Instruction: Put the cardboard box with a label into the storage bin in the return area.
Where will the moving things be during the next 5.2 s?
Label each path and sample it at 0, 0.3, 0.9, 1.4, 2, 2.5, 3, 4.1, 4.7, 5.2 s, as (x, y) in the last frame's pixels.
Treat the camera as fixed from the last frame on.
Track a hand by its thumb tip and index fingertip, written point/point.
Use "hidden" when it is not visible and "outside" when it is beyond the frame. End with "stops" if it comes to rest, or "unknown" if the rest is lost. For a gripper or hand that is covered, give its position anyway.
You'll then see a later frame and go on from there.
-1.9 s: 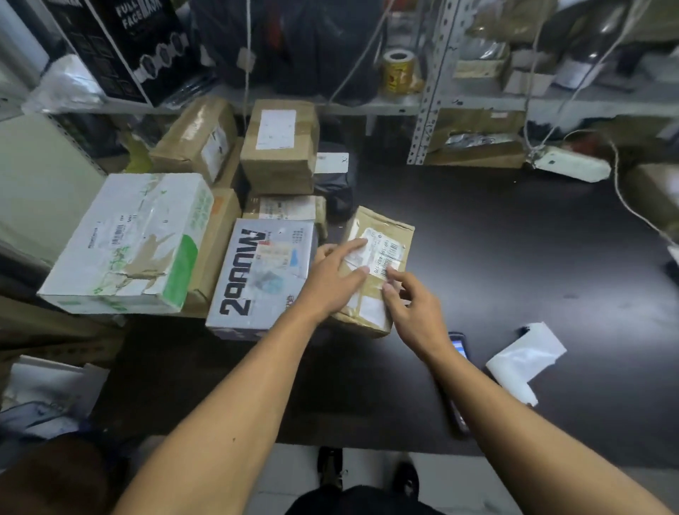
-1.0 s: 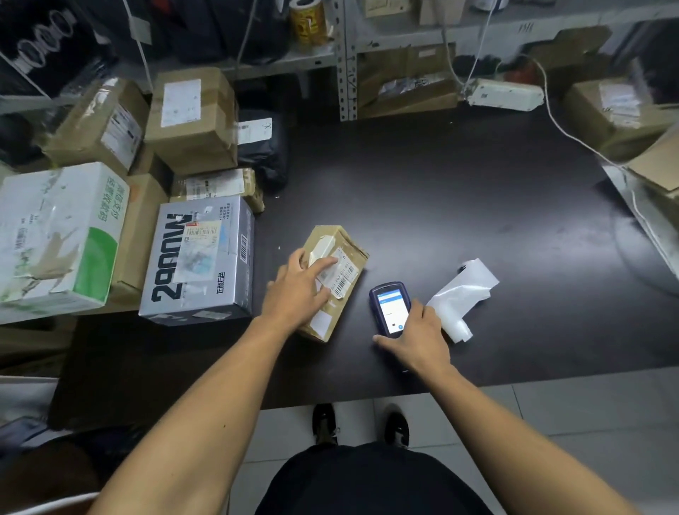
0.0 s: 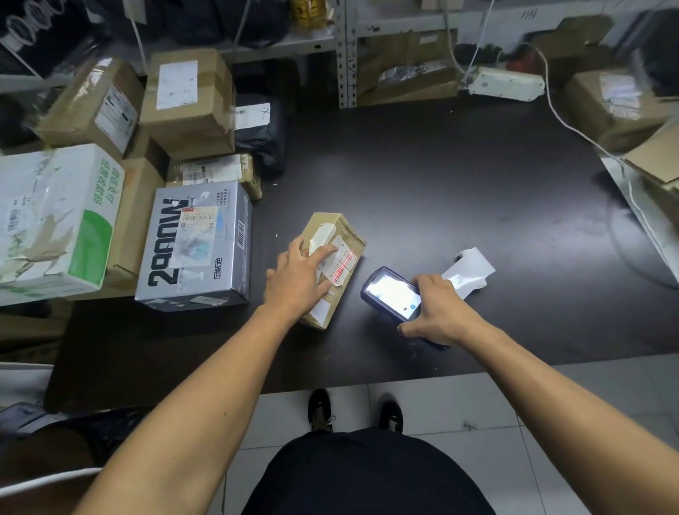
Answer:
small narrow taped cardboard box: (329, 268) (328, 268) (323, 289) (321, 291) (326, 288) (326, 288) (326, 288) (326, 288) (326, 288) (318, 294)
white strip of label backing paper: (467, 274) (467, 274) (467, 274) (467, 274) (455, 288) (447, 305) (449, 298) stops
white return label sticker: hidden hidden hidden hidden hidden (473, 274) (507, 252) (331, 295) (325, 305) (321, 315)
left hand: (331, 282)/(332, 246) (330, 282)/(330, 246) (327, 296)/(307, 267) (332, 277)/(323, 249) (461, 260)/(450, 244) (456, 282)/(455, 252) (449, 281)/(445, 248) (318, 298)/(301, 276) (323, 302)/(294, 263) (305, 318)/(278, 274)
right hand: (398, 326)/(409, 284) (406, 329)/(415, 287) (377, 317)/(407, 298) (398, 293)/(418, 282) (472, 280)/(477, 263) (472, 279)/(477, 273) (518, 250)/(513, 257) (334, 294)/(337, 275) (337, 294)/(352, 263) (334, 294)/(342, 263)

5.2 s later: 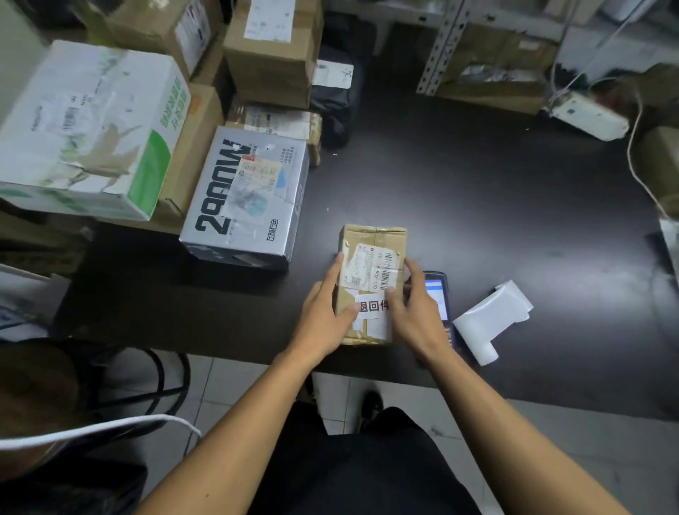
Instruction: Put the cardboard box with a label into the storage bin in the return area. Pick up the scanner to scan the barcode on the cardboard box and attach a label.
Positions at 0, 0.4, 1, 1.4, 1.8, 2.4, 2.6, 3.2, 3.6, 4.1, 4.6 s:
small narrow taped cardboard box: (371, 284) (347, 342) outside outside outside outside outside outside stops
white return label sticker: (371, 306) (350, 347) outside outside outside outside outside outside outside stops
left hand: (353, 304)/(336, 253) (338, 370)/(304, 319) outside outside outside outside outside outside outside outside outside
right hand: (390, 288)/(403, 258) (368, 361)/(369, 313) outside outside outside outside outside outside outside outside outside

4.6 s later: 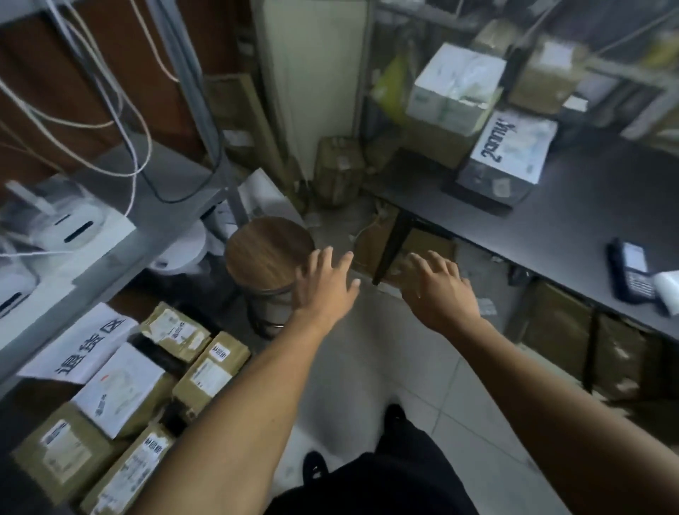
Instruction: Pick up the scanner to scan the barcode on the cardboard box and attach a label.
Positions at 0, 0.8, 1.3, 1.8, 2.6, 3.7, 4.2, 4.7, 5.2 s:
larger brown cardboard box with white shipping label: (550, 74) (550, 74) (550, 74) (552, 69) (595, 84) (589, 186) (582, 184) (598, 185) (605, 185)
handheld barcode scanner: (632, 271) (632, 271) (632, 271) (632, 271) (632, 271) (632, 271) (632, 271) (627, 268) (665, 259)
left hand: (357, 276)/(348, 247) (577, 157)/(568, 129) (579, 65)/(576, 42) (559, 52)/(552, 33) (600, 61)/(584, 35) (618, 194)/(609, 146) (611, 203)/(597, 154) (626, 219)/(616, 159) (628, 223)/(636, 165)
right hand: (402, 286)/(413, 250) (614, 185)/(633, 158) (615, 90)/(633, 66) (581, 62)/(594, 50) (620, 74)/(645, 58) (645, 187)/(641, 169) (655, 224)/(667, 213) (621, 267)/(651, 267) (670, 265)/outside

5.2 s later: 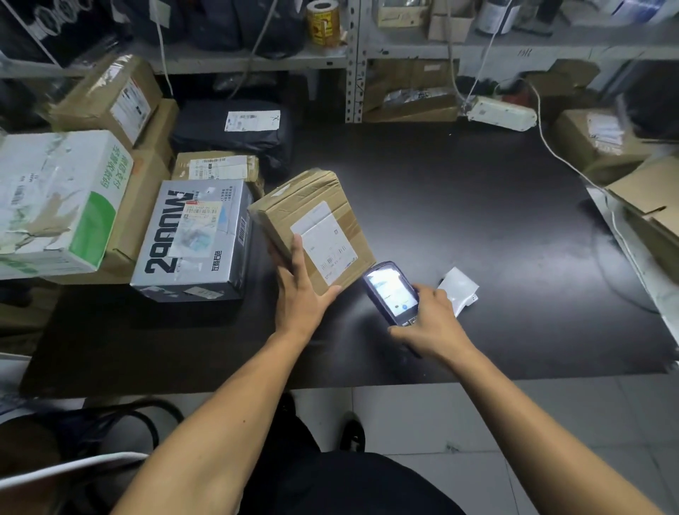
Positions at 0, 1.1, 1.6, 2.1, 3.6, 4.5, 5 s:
larger brown cardboard box with white shipping label: (314, 231) (315, 235) (315, 234) (314, 232) (321, 256) stops
handheld barcode scanner: (397, 304) (393, 306) (403, 312) (400, 306) (383, 275) stops
white strip of label backing paper: (457, 291) (457, 291) (457, 291) (457, 291) (457, 291) (437, 322) (436, 321)
left hand: (340, 287)/(294, 235) (342, 288)/(296, 240) (341, 288)/(295, 238) (337, 286)/(290, 230) (322, 260)/(310, 209) (440, 294)/(443, 272) (446, 292)/(449, 259)
right hand: (391, 328)/(408, 289) (392, 336)/(406, 283) (405, 341)/(414, 288) (397, 334)/(410, 286) (383, 257)/(406, 242) (462, 307)/(475, 289) (458, 286)/(455, 268)

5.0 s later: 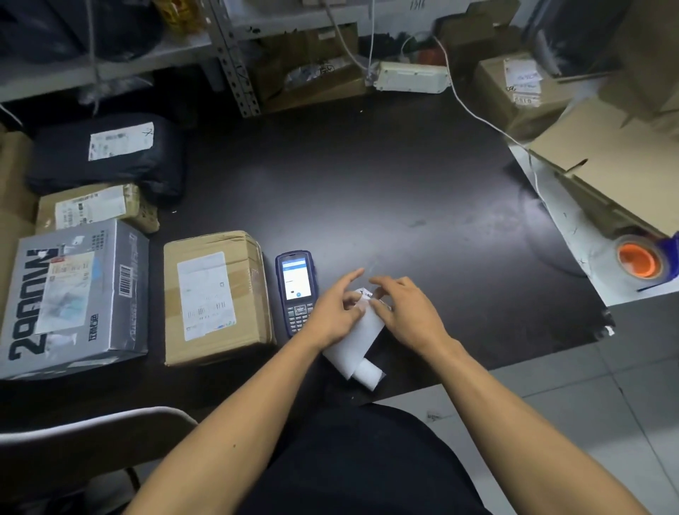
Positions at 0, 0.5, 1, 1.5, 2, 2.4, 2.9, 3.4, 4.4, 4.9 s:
larger brown cardboard box with white shipping label: (216, 297) (216, 297) (216, 297) (216, 297) (216, 297) (216, 297) (214, 312) (202, 440) outside outside
white strip of label backing paper: (355, 340) (356, 329) (360, 323) (360, 323) (360, 323) (360, 323) (360, 323) (360, 323) hidden hidden
white return label sticker: (366, 294) (394, 264) (277, 271) (205, 279) (200, 251) (199, 256) (188, 275) (151, 419) outside hidden
left hand: (362, 305)/(362, 267) (356, 299)/(344, 255) (268, 256)/(255, 245) (197, 282)/(174, 250) (193, 248)/(167, 212) (180, 263)/(165, 231) (185, 314)/(164, 271) (187, 466)/(124, 422) outside unknown
right hand: (371, 298)/(368, 276) (409, 259)/(414, 243) (276, 268)/(284, 262) (210, 276)/(220, 252) (209, 247)/(220, 224) (231, 246)/(242, 221) (210, 325)/(224, 274) (192, 484)/(188, 399) outside outside

